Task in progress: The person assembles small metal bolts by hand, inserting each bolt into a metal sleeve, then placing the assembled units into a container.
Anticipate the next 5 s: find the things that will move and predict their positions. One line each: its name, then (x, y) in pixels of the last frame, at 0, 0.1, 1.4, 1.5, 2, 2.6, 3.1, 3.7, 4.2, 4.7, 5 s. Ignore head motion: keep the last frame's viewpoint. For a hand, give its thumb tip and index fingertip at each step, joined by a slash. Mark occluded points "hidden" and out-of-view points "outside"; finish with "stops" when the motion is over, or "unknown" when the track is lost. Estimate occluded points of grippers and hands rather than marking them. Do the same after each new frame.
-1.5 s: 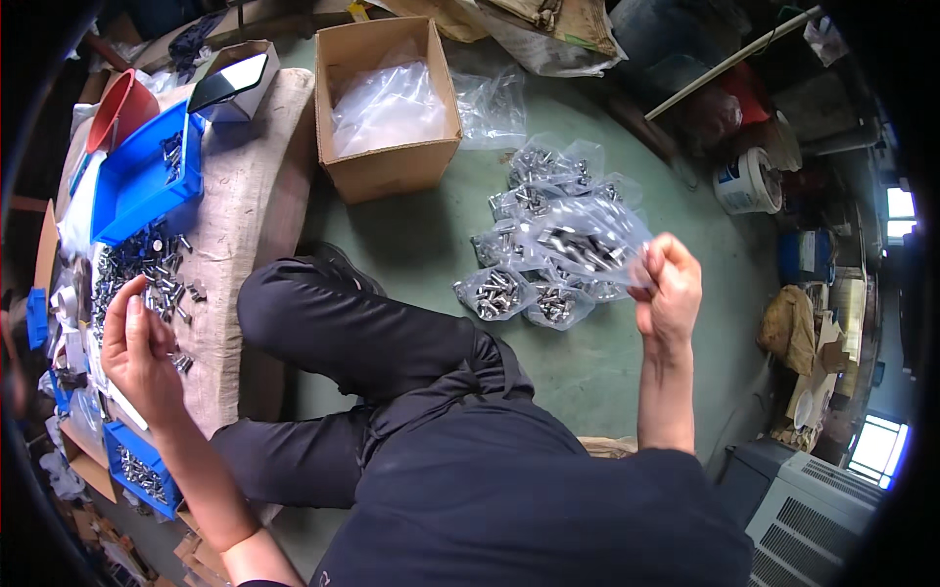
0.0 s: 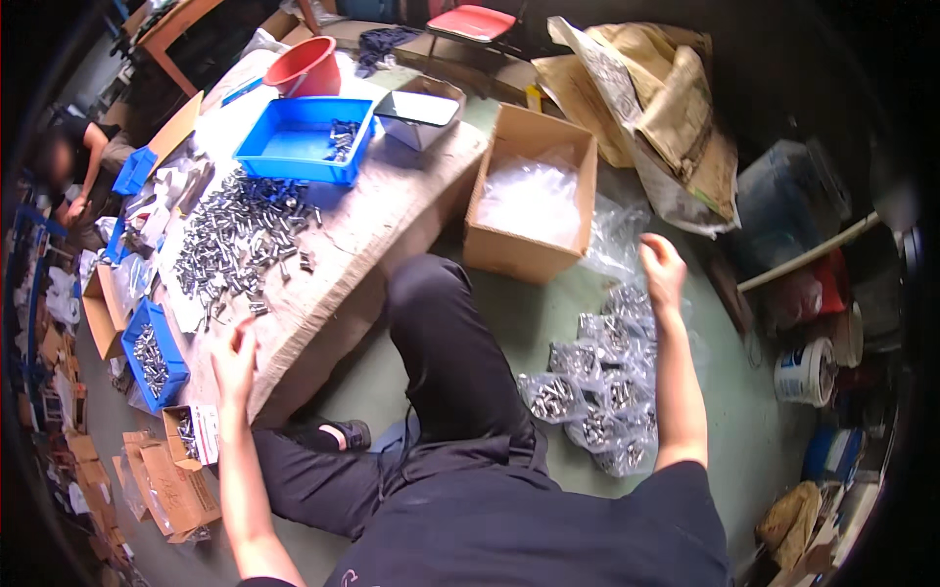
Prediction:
empty clear plastic bag: hidden hidden (308, 363) (326, 370) (299, 375) (364, 402) (374, 403) (378, 395) (389, 394) (389, 390) (384, 381)
left hand: (246, 331)/(247, 316) (259, 355)/(259, 342) (269, 385)/(301, 354) (285, 388)/(322, 358) (316, 409)/(313, 421) (339, 419)/(337, 425) (350, 410)/(342, 404) (356, 401)/(368, 417) (379, 403)/(393, 418) (372, 402)/(383, 415) (356, 391)/(363, 403)
right hand: (646, 258)/(647, 248) (579, 210)/(592, 189) (287, 317)/(286, 327) (273, 328)/(273, 339) (308, 397)/(322, 387) (362, 375)/(376, 372) (375, 384)/(374, 360) (378, 379)/(384, 366) (408, 378)/(413, 375) (390, 360)/(399, 356) (391, 347)/(399, 343)

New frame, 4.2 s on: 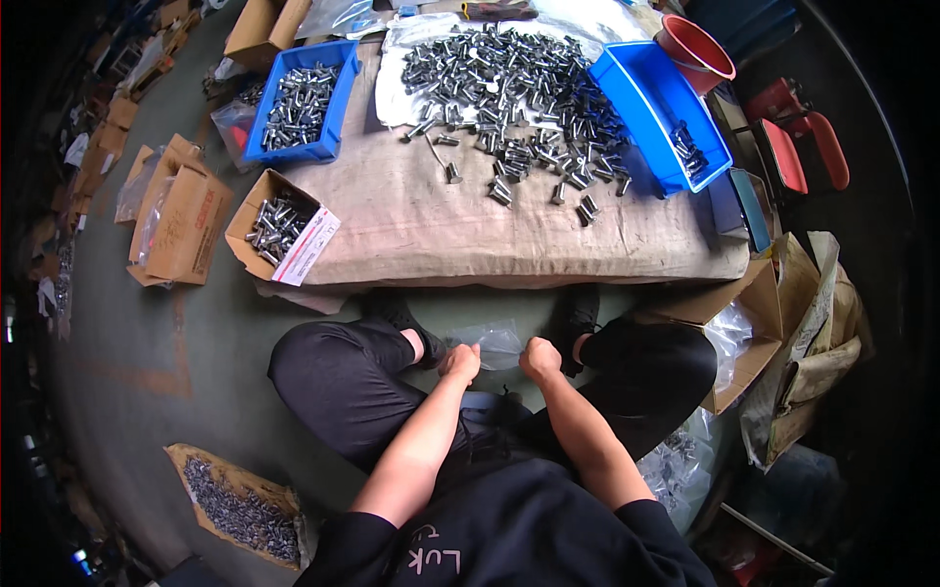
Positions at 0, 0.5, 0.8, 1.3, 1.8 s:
empty clear plastic bag: (492, 346) (509, 354) (503, 337) (498, 332) (497, 321)
left hand: (476, 344)/(471, 365) (485, 348)/(482, 366) (477, 322)/(467, 334) (477, 333)/(468, 338) (475, 313)/(448, 304)
right hand: (524, 353)/(527, 354) (538, 336)/(542, 336) (536, 318)/(541, 319) (514, 316)/(536, 302) (527, 306)/(553, 302)

